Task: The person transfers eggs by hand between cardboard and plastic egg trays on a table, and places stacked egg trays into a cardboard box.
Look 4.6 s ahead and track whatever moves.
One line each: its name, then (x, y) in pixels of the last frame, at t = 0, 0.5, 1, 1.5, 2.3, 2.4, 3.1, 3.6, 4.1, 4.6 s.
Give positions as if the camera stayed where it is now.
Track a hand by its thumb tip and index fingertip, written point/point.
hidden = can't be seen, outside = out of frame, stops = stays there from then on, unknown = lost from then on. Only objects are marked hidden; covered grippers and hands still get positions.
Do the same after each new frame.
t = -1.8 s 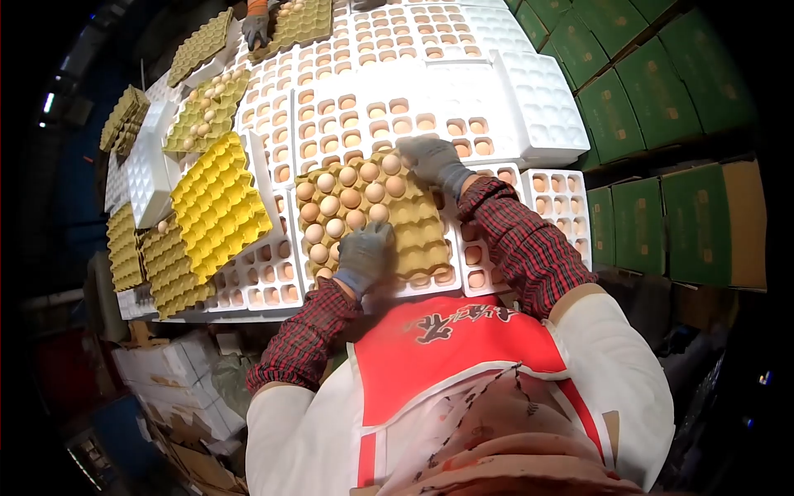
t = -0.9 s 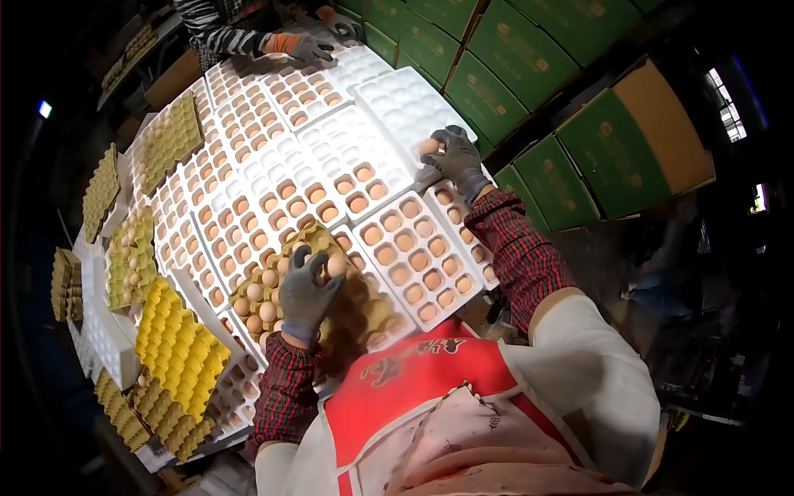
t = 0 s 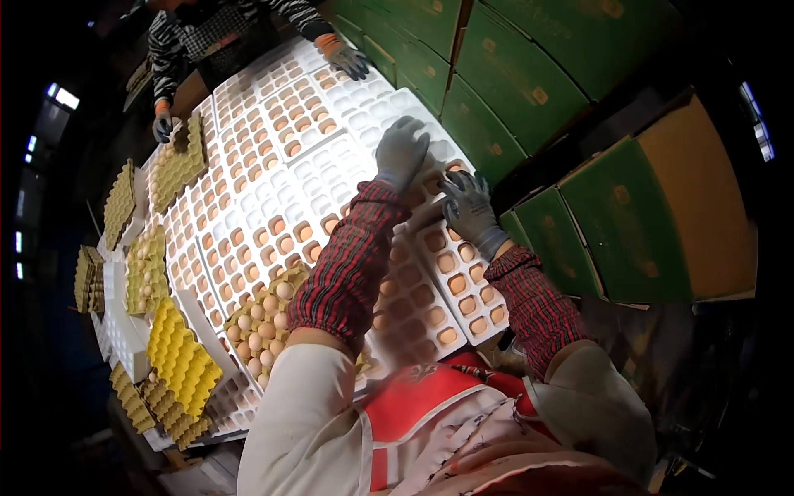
white foam egg tray: (416, 155) (395, 155) (419, 298) (412, 310) (398, 308) (398, 308) (398, 308) (396, 322) (387, 321) (387, 321)
left hand: (427, 134)/(422, 122) (373, 244)/(349, 219) (285, 354)/(270, 337) (251, 335)/(251, 322) (266, 395)/(260, 376) (289, 399)/(277, 383) (272, 396)/(258, 380) (358, 340)/(353, 319) (388, 354)/(392, 340) (297, 386)/(289, 376)
right hand: (448, 202)/(444, 182) (435, 211)/(425, 197) (455, 362)/(447, 354) (453, 380)/(447, 370) (279, 363)/(274, 352) (289, 376)/(284, 366) (304, 381)/(303, 374) (387, 320)/(393, 289) (416, 310)/(408, 296) (308, 362)/(298, 344)

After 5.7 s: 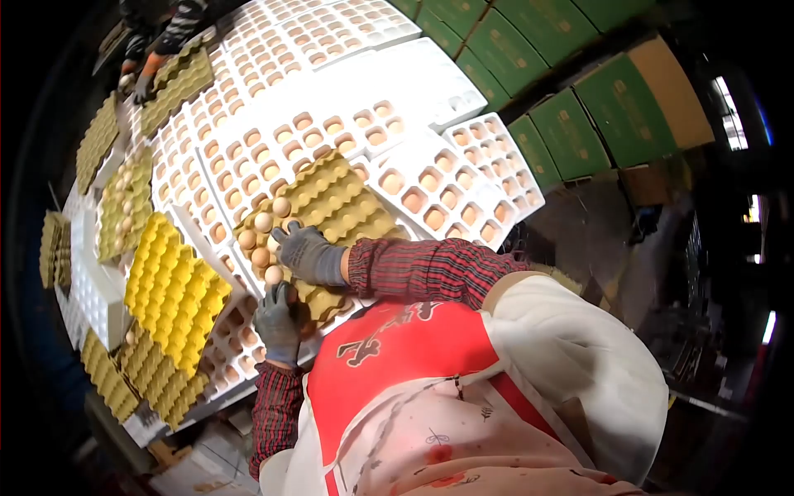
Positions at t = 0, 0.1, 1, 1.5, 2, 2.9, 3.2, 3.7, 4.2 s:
white foam egg tray: (440, 192) (440, 192) (452, 190) (448, 192) (465, 171) stops
handful of brown eggs: hidden hidden hidden hidden hidden (239, 249) (246, 240) (321, 195) hidden
left hand: (294, 303)/(288, 288) (295, 303)/(285, 285) (426, 114)/(417, 101) (436, 92)/(437, 84) (314, 273)/(297, 258) (235, 257)/(239, 238) (259, 262)/(255, 247) (328, 207)/(313, 186) (441, 97)/(438, 82)
right hand: (294, 264)/(288, 252) (308, 253)/(304, 228) (481, 195)/(473, 177) (470, 173)/(469, 158) (446, 143)/(430, 136) (265, 200)/(257, 187) (261, 221)/(258, 210) (458, 106)/(463, 91) (468, 88)/(466, 80)

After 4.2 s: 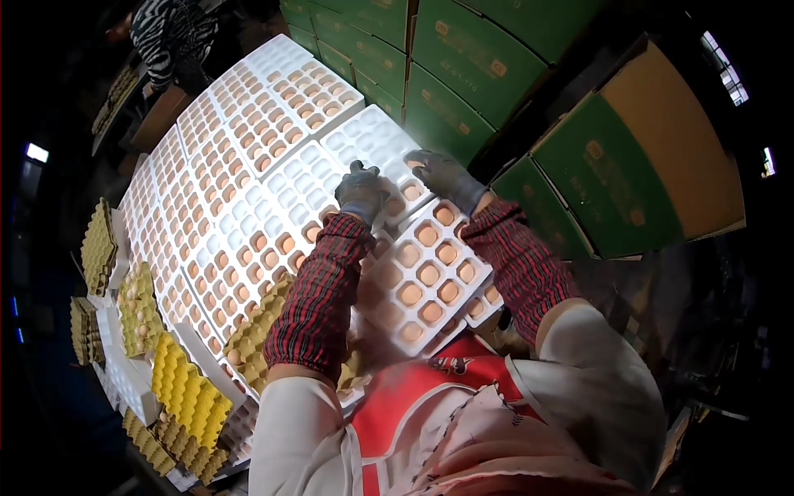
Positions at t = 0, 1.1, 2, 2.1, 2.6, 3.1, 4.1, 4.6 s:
olive cardboard egg tray: (267, 335) (292, 353) (286, 356) (258, 355) (176, 406) (186, 394) (395, 414) (607, 390)
bright yellow egg tray: (189, 391) (189, 391) (189, 391) (189, 391) (195, 396) (202, 401) (380, 415) (599, 392)
left hand: (384, 191)/(380, 171) (239, 361)/(227, 342) (249, 381)/(224, 378) (243, 427)/(224, 424) (216, 433)/(215, 423) (202, 435)/(189, 428) (381, 447)/(366, 411) (583, 422)/(595, 397)
right hand: (412, 173)/(410, 161) (327, 348)/(309, 322) (330, 344)/(319, 334) (327, 339)/(312, 330) (187, 408)/(169, 373) (189, 384)/(168, 364) (495, 448)/(484, 427) (610, 428)/(612, 408)

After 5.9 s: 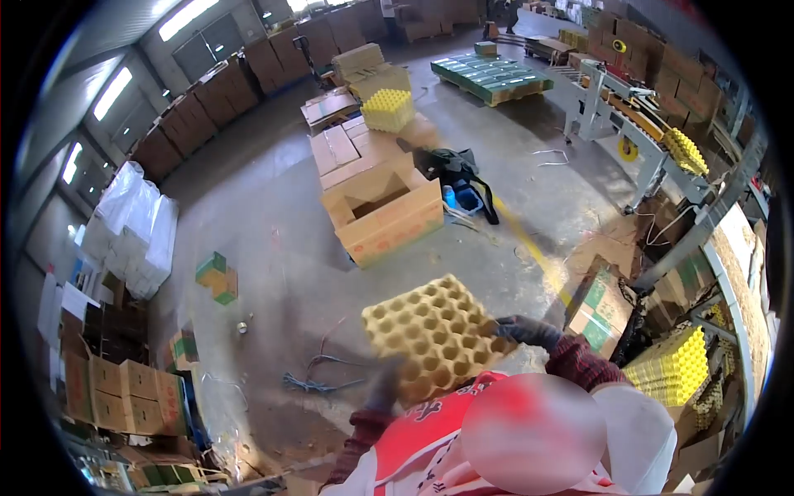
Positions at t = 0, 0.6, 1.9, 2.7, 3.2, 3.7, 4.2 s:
olive cardboard egg tray: (437, 335) (381, 207) (386, 99) hidden hidden hidden hidden
bright yellow egg tray: (439, 342) (378, 206) (387, 101) hidden hidden hidden hidden
cardboard tray of brown eggs: hidden (367, 221) (367, 221) (367, 221) (370, 223) (371, 233) (369, 239)
left hand: (401, 364)/(396, 348) (350, 227)/(356, 224) (371, 185)/(371, 193) (345, 230)/(345, 234) (370, 210)/(370, 213) (365, 222)/(365, 229) (364, 230)/(365, 238)
right hand: (495, 330)/(487, 329) (420, 199)/(423, 203) (389, 111)/(396, 109) (358, 228)/(364, 235) (370, 228)/(368, 236) (382, 233)/(376, 237) (383, 232)/(377, 235)

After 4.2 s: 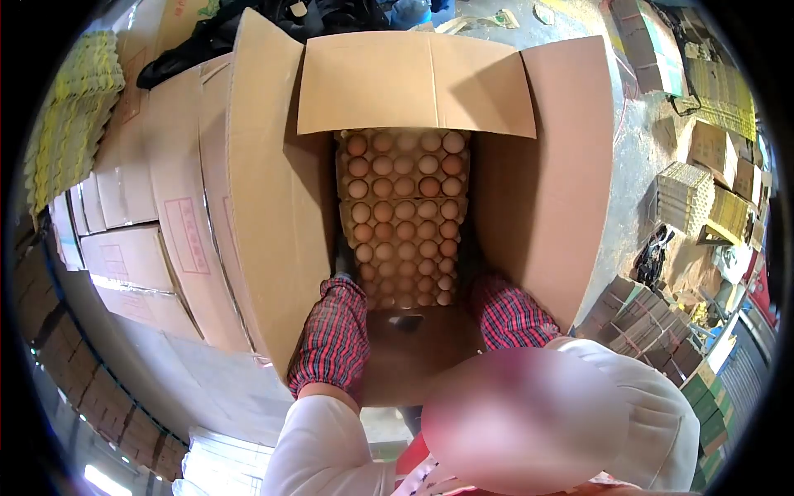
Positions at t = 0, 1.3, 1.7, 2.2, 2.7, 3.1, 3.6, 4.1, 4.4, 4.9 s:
cardboard tray of brown eggs: (404, 252) (661, 460) hidden hidden (756, 299) (754, 318) (738, 353) (716, 381) (706, 383) (703, 383)
right hand: (443, 232)/(432, 244) (709, 414)/(695, 409) unknown

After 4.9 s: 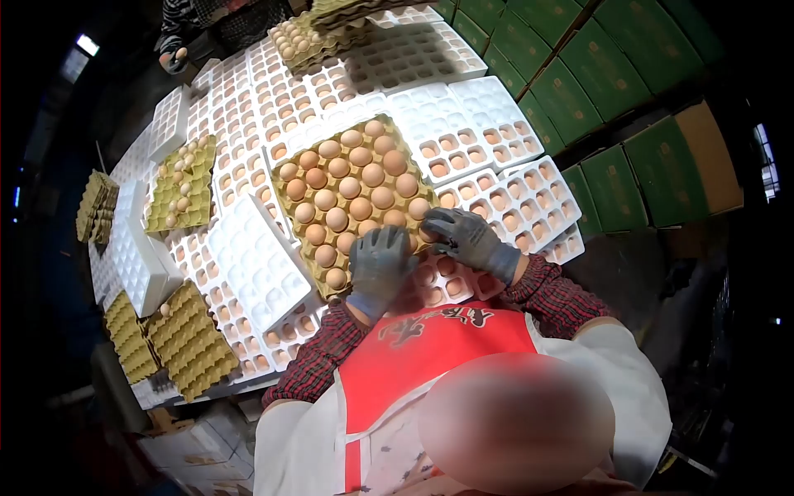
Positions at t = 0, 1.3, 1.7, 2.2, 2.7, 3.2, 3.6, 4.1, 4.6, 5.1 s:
handful of brown eggs: hidden (397, 182) (486, 110) hidden hidden hidden hidden hidden hidden hidden
handful of brown eggs: hidden hidden hidden hidden hidden (377, 170) (366, 154) (348, 135) (363, 117) hidden
handful of brown eggs: hidden hidden hidden hidden hidden (397, 161) (387, 142) (374, 128) (472, 83) (499, 107)
left hand: (412, 256)/(402, 229) (406, 192)/(392, 171) (490, 117)/(480, 104) (502, 96)/(500, 92) (508, 93)/(502, 88) (382, 182)/(376, 162) (366, 159)/(364, 156) (352, 137)/(347, 127) (372, 126)/(362, 112) (464, 91)/(460, 82)
right hand: (433, 245)/(429, 223) (479, 125)/(487, 113) (498, 110)/(499, 100) (503, 124)/(502, 111) (500, 118)/(500, 113) (405, 170)/(397, 147) (393, 145)/(384, 128) (379, 129)/(375, 116) (464, 87)/(472, 77) (501, 92)/(491, 92)

